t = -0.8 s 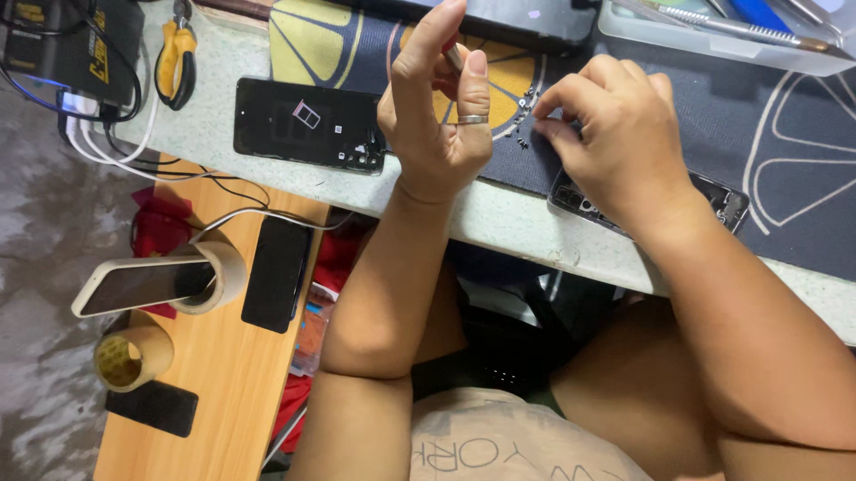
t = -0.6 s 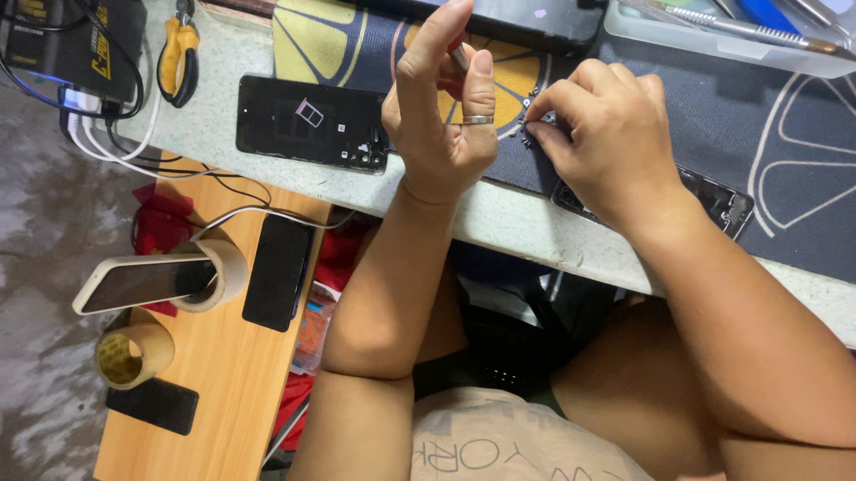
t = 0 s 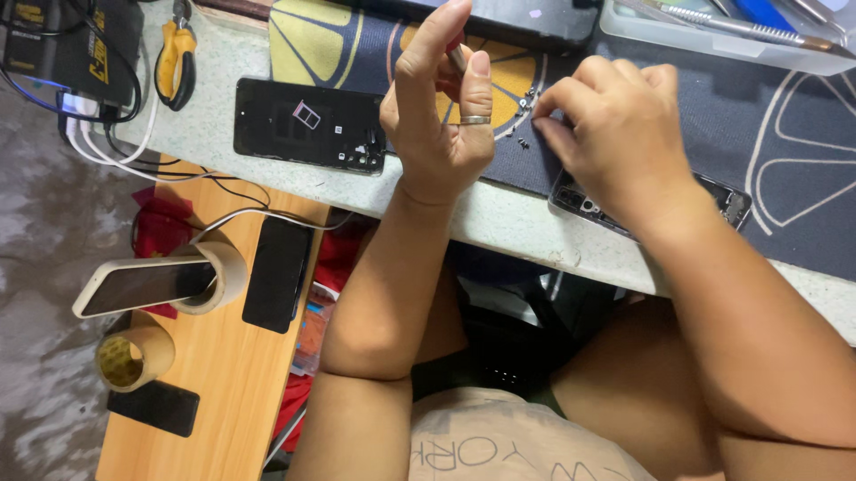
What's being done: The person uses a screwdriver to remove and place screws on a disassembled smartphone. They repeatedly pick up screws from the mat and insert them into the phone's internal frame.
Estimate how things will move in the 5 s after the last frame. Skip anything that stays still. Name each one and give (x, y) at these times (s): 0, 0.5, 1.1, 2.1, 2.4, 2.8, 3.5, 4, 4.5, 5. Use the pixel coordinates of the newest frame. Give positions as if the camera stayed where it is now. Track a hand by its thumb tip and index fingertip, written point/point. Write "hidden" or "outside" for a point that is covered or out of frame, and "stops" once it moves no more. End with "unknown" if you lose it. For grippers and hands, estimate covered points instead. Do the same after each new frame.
red-capped metal screwdriver: (456, 57) (458, 54) (459, 54) (457, 58) (453, 59) (456, 57) (458, 58) (457, 60) (438, 54) (571, 35)
left hand: (485, 41)/outside (485, 46)/outside (483, 49)/(456, 2) (481, 50)/(452, 2) (483, 37)/outside (486, 42)/outside (480, 53)/(450, 10) (481, 54)/(451, 12) (468, 49)/(415, 6) (585, 51)/outside
right hand: (545, 125)/(551, 122) (532, 148)/(540, 139) (530, 145)/(540, 138) (561, 147)/(555, 139) (593, 124)/(581, 123) (569, 139)/(555, 138) (547, 136)/(553, 131) (532, 130)/(537, 128) (546, 110)/(558, 101) (643, 91)/(635, 92)

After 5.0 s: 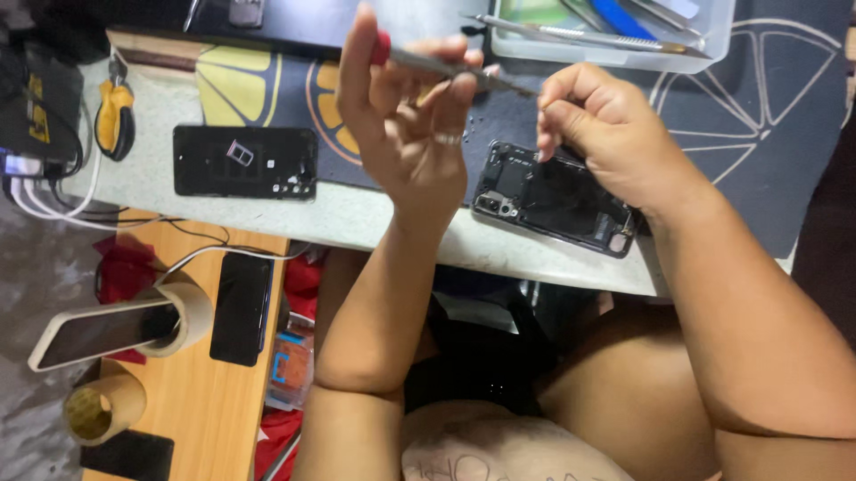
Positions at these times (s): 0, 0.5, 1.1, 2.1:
red-capped metal screwdriver: (449, 69) (479, 88) (484, 95) (474, 94)
left hand: (466, 81)/(365, 30) (492, 103)/(419, 47) (497, 107)/(431, 58) (494, 110)/(405, 54)
right hand: (545, 105)/(540, 106) (543, 108)/(537, 108) (542, 105)/(536, 108) (557, 94)/(549, 87)

